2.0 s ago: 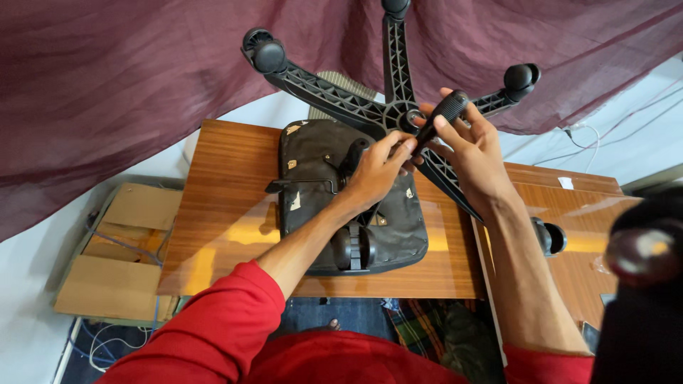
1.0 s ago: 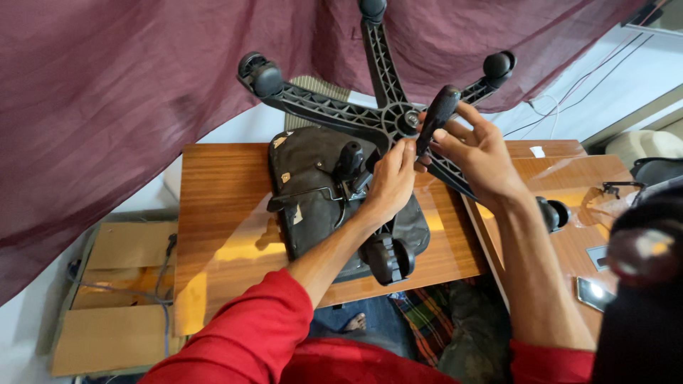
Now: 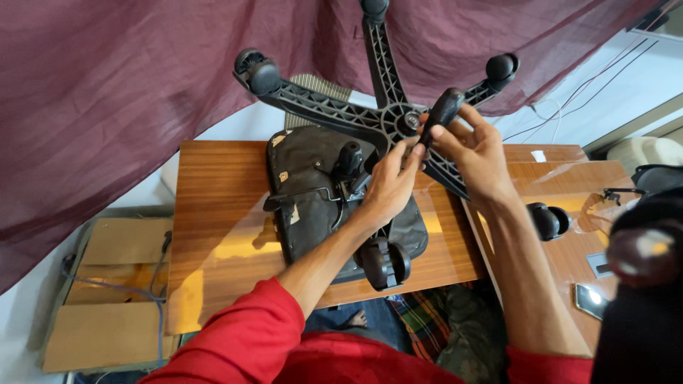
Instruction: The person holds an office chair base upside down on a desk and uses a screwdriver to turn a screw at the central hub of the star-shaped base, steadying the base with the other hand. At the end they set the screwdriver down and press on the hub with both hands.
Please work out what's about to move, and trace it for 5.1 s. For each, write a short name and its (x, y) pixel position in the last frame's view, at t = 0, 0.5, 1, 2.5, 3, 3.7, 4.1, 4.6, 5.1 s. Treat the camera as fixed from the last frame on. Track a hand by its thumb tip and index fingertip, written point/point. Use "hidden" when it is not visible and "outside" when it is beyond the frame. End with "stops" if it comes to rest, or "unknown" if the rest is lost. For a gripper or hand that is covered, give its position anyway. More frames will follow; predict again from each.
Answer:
left hand: (422, 146)/(422, 138) (428, 148)/(420, 134) (429, 151)/(419, 138) (427, 153)/(416, 142) (431, 154)/(420, 144) (431, 153)/(423, 142) (423, 155)/(423, 146) (424, 149)/(420, 142) (432, 157)/(418, 145)
right hand: (435, 129)/(436, 106) (435, 124)/(437, 106) (427, 123)/(432, 106) (417, 122)/(429, 111) (424, 125)/(431, 112) (432, 131)/(436, 110) (440, 133)/(440, 108) (434, 131)/(437, 105) (424, 123)/(434, 110)

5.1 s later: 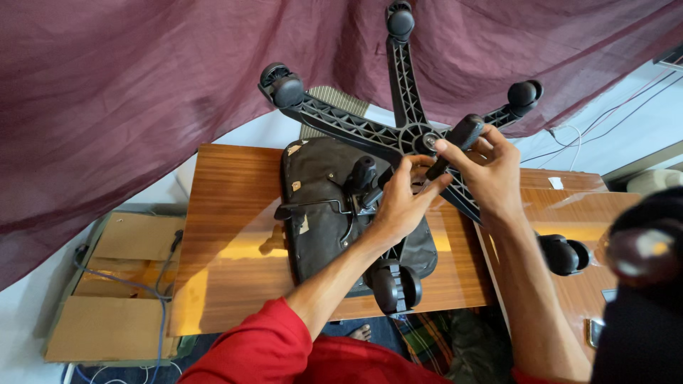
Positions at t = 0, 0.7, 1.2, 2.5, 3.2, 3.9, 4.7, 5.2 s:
black-handled screwdriver: (457, 142) (469, 121) (451, 131) (449, 133) (456, 137) (452, 139) (453, 135) (454, 133)
left hand: (446, 177)/(433, 163) (429, 153)/(432, 144) (428, 152)/(436, 160) (425, 154)/(434, 154) (435, 167)/(433, 162) (432, 174)/(422, 160) (433, 163)/(428, 154) (435, 166)/(424, 155)
right hand: (440, 142)/(452, 130) (460, 124)/(467, 114) (447, 134)/(453, 113) (440, 141)/(442, 125) (442, 145)/(453, 133) (441, 148)/(447, 132) (442, 142)/(447, 129) (437, 138)/(450, 127)

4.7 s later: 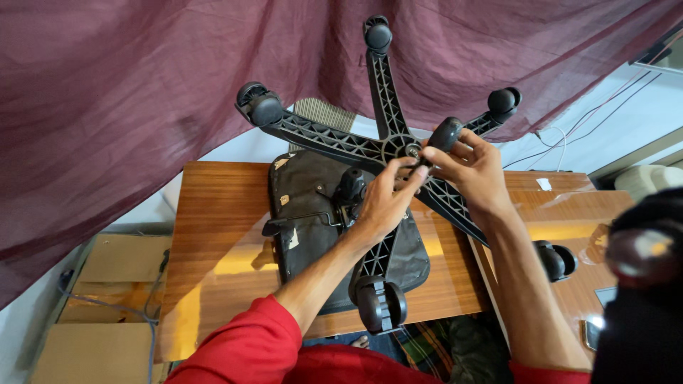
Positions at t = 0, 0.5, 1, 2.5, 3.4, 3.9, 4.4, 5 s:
black-handled screwdriver: (439, 143) (440, 141) (444, 141) (451, 144) (453, 145) (455, 145) (450, 145) (446, 144)
left hand: (421, 171)/(416, 162) (424, 174)/(412, 163) (430, 176)/(417, 166) (432, 175)/(428, 174) (432, 177)/(427, 175) (427, 172)/(428, 174) (431, 173)/(431, 180) (430, 175)/(428, 170)
right hand: (428, 150)/(433, 137) (423, 147)/(436, 134) (422, 147)/(434, 141) (444, 153)/(449, 142) (438, 152)/(447, 139) (448, 151)/(446, 143) (446, 150)/(446, 130) (442, 155)/(446, 135)

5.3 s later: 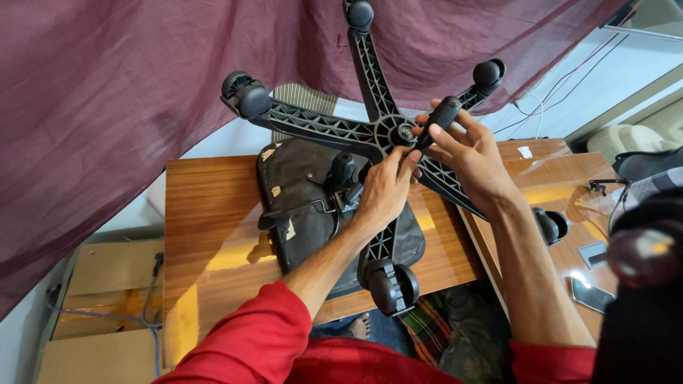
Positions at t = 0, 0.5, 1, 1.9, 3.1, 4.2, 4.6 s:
black-handled screwdriver: (439, 122) (433, 121) (431, 120) (427, 119) (425, 116) (428, 110) (429, 111)
left hand: (420, 154)/(420, 154) (413, 147)/(416, 156) (416, 153)/(407, 145) (416, 152)/(406, 150) (418, 146)/(401, 132) (417, 140)/(414, 137) (419, 140)/(413, 136)
right hand: (435, 130)/(434, 111) (432, 134)/(431, 113) (420, 128)/(427, 110) (407, 128)/(417, 124) (412, 127)/(427, 107) (422, 121)/(422, 109) (427, 116)/(425, 98)

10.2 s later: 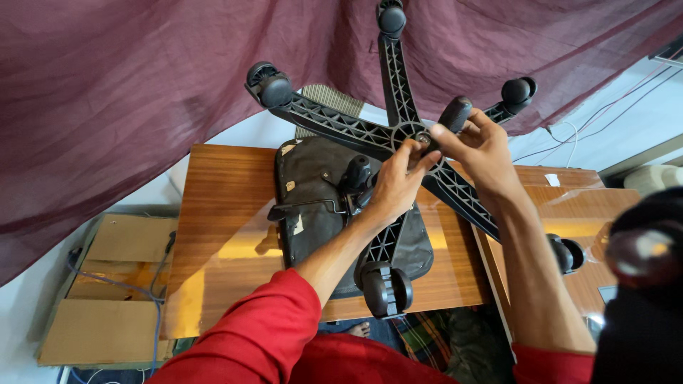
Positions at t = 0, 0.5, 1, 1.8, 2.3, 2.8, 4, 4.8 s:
black-handled screwdriver: (448, 122) (447, 120) (445, 121) (447, 123) (449, 123) (451, 123) (433, 102) (421, 116)
left hand: (438, 153)/(431, 149) (436, 152)/(429, 146) (432, 150)/(429, 146) (430, 154)/(429, 154) (433, 153)/(434, 153) (434, 153)/(430, 147) (419, 136)/(422, 135) (408, 157)/(392, 139)
right hand: (436, 128)/(441, 112) (444, 132)/(451, 113) (435, 128)/(447, 109) (443, 126)/(445, 109) (446, 129)/(447, 109) (436, 131)/(446, 115) (430, 112)/(439, 91) (403, 127)/(418, 116)

